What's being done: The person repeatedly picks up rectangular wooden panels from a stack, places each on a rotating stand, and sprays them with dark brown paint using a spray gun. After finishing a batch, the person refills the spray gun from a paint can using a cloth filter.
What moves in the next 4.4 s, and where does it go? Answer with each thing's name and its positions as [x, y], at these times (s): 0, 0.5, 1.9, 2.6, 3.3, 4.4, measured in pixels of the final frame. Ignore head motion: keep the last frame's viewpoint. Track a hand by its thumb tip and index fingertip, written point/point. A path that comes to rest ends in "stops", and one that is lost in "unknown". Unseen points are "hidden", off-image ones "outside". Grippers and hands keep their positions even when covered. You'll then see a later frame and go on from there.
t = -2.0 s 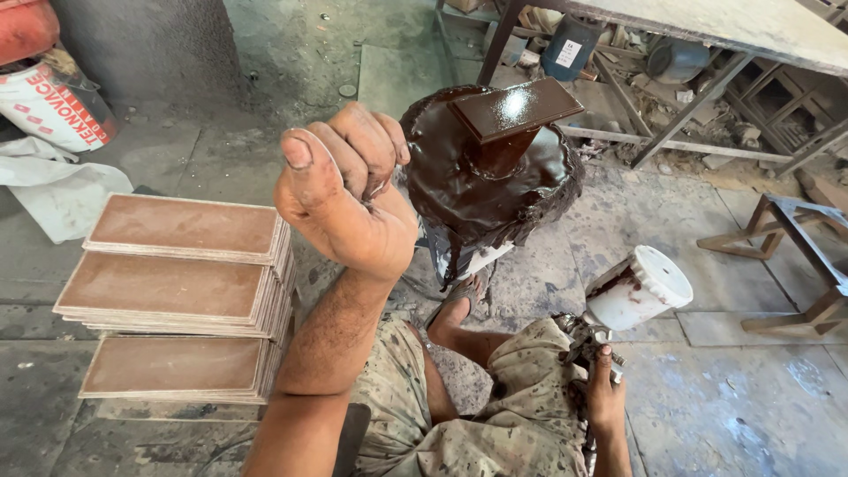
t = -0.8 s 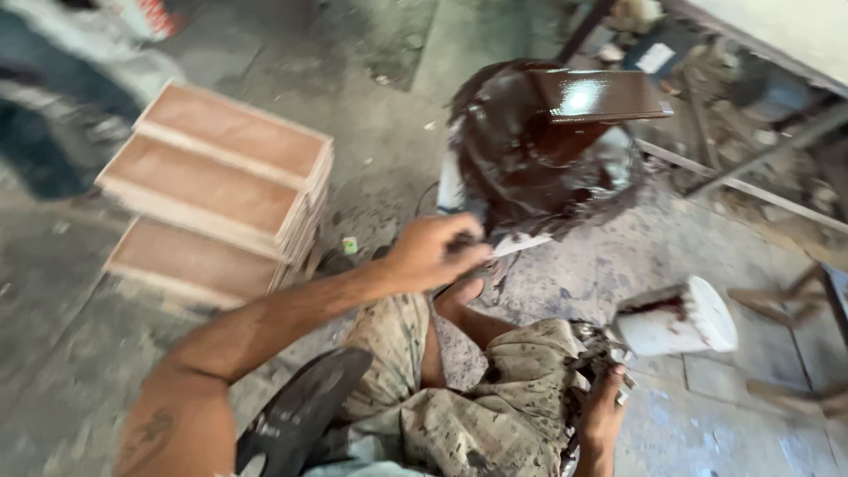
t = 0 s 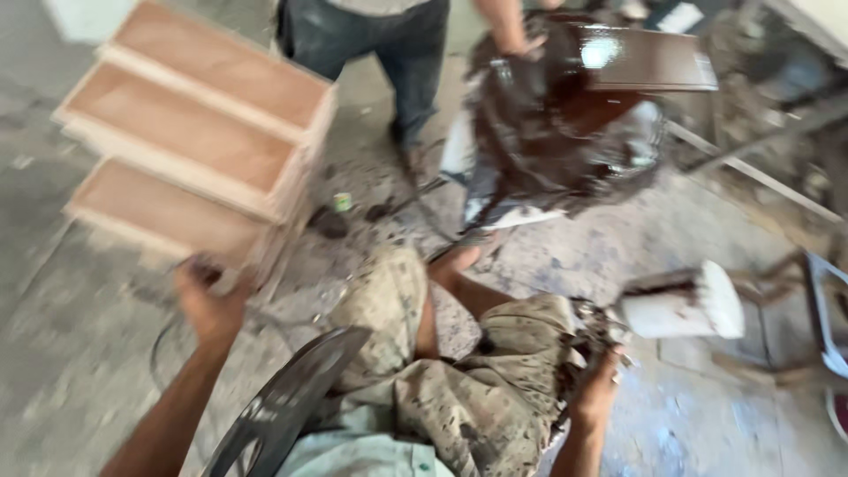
spray gun with white paint cup: [629, 325] [622, 327] [623, 335] [790, 391] outside outside
paint-covered rotating stand: [563, 130] [563, 130] [563, 130] [562, 125] [561, 119] [561, 109]
rectangular wooden panel: [170, 216] [113, 216] [682, 76] [703, 26] stops
left hand: [253, 267]/[206, 254] [136, 236]/[128, 237] [619, 93]/[615, 109] [505, 103]/[494, 74] [527, 180]/[500, 151] [526, 183]/[541, 139]
right hand: [620, 351]/[582, 342] [608, 356]/[572, 347] [610, 364]/[570, 353] [778, 432]/[714, 390] outside outside

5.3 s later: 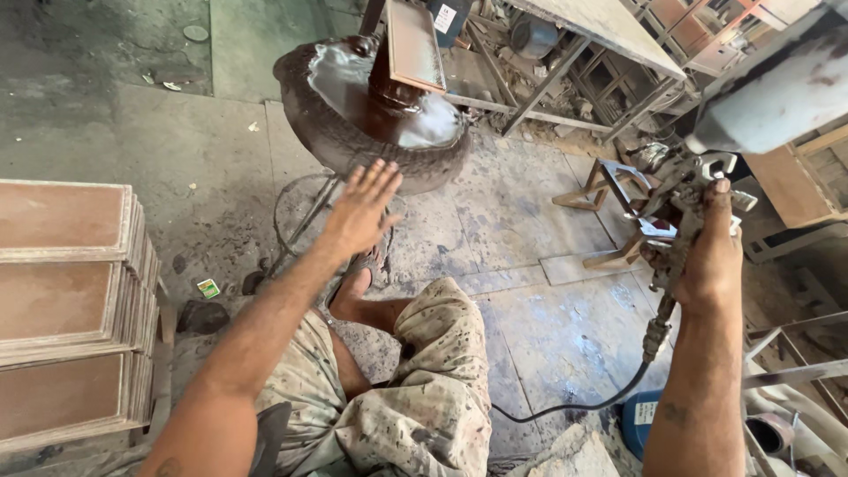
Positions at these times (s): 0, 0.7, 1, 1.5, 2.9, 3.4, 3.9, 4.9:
spray gun with white paint cup: [713, 162] [709, 142] [700, 149] [628, 125] [647, 86] [549, 228] [492, 271] [498, 269]
rectangular wooden panel: [56, 395] [56, 395] [56, 395] [56, 395] [56, 395] [56, 395] [56, 395] outside
left hand: [403, 213]/[400, 170] [399, 216]/[388, 170] [361, 197]/[352, 149] [405, 235]/[403, 186] [424, 241]/[414, 194] [379, 259]/[375, 222] [129, 375]/[91, 374] [149, 355]/[53, 356]
right hand: [729, 183]/[673, 185] [727, 154]/[672, 167] [714, 170]/[666, 170] [643, 154]/[594, 164] [655, 105]/[623, 112] [554, 252]/[527, 257] [492, 298]/[477, 314] [500, 295]/[485, 296]

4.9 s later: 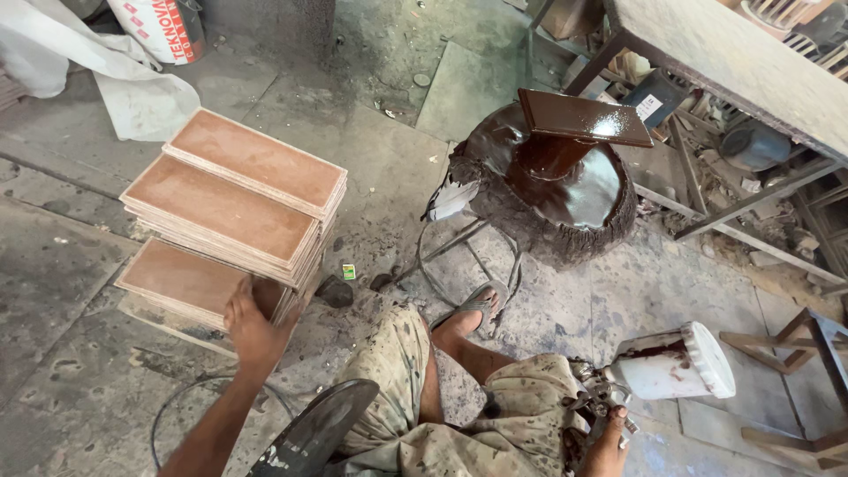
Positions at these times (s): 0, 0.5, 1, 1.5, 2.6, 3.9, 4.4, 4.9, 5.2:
rectangular wooden panel: [196, 284] [184, 289] [112, 274] [250, 220] [271, 203] [266, 195] [245, 197] [257, 187] [264, 189]
left hand: [298, 305]/[248, 276] [247, 327]/[180, 313] [131, 301]/[125, 307] [211, 270]/[216, 269] [237, 276]/[236, 269] [245, 273]/[242, 256] [242, 266]/[246, 262] [235, 249]/[241, 249] [230, 250]/[233, 248]

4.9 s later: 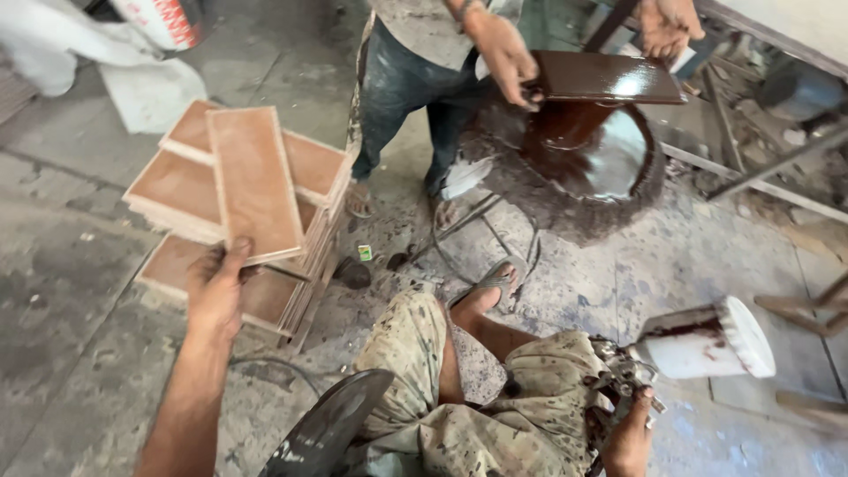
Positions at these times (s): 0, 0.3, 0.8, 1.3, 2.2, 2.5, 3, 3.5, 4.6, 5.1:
spray gun with white paint cup: [656, 362] [653, 359] [648, 360] [648, 362] [655, 358] [732, 372] outside outside outside outside
paint-covered rotating stand: [563, 162] [563, 162] [563, 162] [563, 162] [563, 162] [559, 144] [558, 153] [556, 155] [570, 160] [571, 159]
rectangular wooden panel: [254, 183] [265, 184] [366, 204] [807, 133] [682, 77] [664, 97] stops
left hand: [245, 244]/[251, 243] [240, 244]/[244, 242] [282, 245]/[288, 241] [517, 137]/[522, 145] [576, 98]/[583, 112] [539, 174]/[519, 146] [559, 235]/[544, 186] [604, 278]/[594, 224] [509, 160]/[493, 163] [534, 234]/[519, 215]
right hand: [651, 394]/[621, 385] [643, 394]/[616, 386] [639, 394]/[604, 386] [643, 396]/[608, 385] [648, 392]/[611, 384] [721, 414]/[669, 398] outside outside outside outside

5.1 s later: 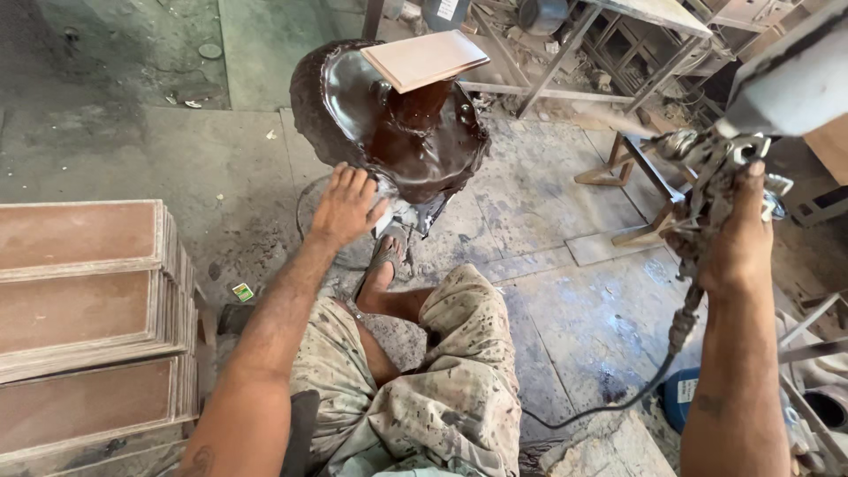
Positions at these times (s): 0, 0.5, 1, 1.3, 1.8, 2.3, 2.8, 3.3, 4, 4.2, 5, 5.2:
spray gun with white paint cup: [742, 148] [729, 150] [721, 79] [713, 102] [769, 167] [749, 117] [724, 129] [711, 103] [668, 91] [669, 55] [635, 50] [638, 22]
paint-covered rotating stand: [391, 122] [388, 123] [389, 119] [385, 113] [385, 112] [384, 106] [375, 107] [377, 112] stops
left hand: [388, 199]/[368, 188] [407, 213]/[395, 194] [423, 215]/[405, 190] [452, 219]/[448, 183] [386, 207]/[387, 161] [425, 224]/[424, 176] [406, 189]/[393, 143] [395, 209]/[397, 165] [424, 222]/[421, 175] stops
right hand: [766, 167]/[701, 174] [768, 160]/[705, 176] [744, 91]/[690, 101] [736, 116]/[687, 116] [795, 179]/[727, 178] [785, 135]/[715, 145] [756, 134]/[692, 141] [731, 115]/[682, 121] [708, 102]/[643, 139] [700, 69]/[648, 85] [666, 53]/[610, 86] [668, 32]/[615, 43]

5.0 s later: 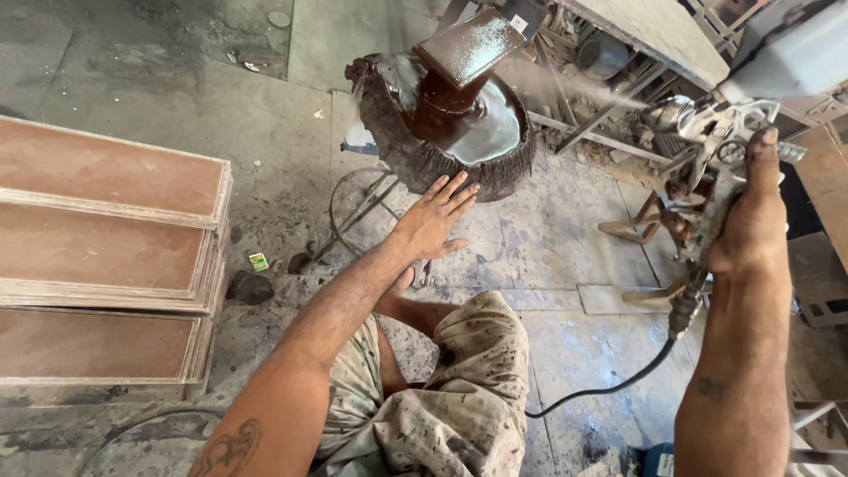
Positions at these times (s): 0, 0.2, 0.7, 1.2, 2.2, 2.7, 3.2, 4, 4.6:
spray gun with white paint cup: [742, 130] [749, 102] [690, 188] [549, 301] [543, 309] [540, 319] [554, 312] stops
rectangular wooden panel: [93, 346] [93, 346] [93, 346] [93, 346] [93, 346] [93, 346] [93, 346] [70, 347] outside
left hand: [466, 245]/[473, 196] [465, 243]/[472, 195] [474, 217]/[479, 185] [601, 95]/[606, 76] [597, 240]/[519, 253] [629, 286]/[566, 278] [604, 250]/[583, 226] [188, 366]/[99, 374] outside
right hand: [777, 141]/[703, 158] [782, 120]/[716, 116] [704, 213]/[655, 206] [548, 330]/[532, 337] [514, 340]/[515, 332] [512, 339]/[511, 334] [519, 343]/[516, 347] [525, 335]/[520, 332] [522, 345]/[517, 337]

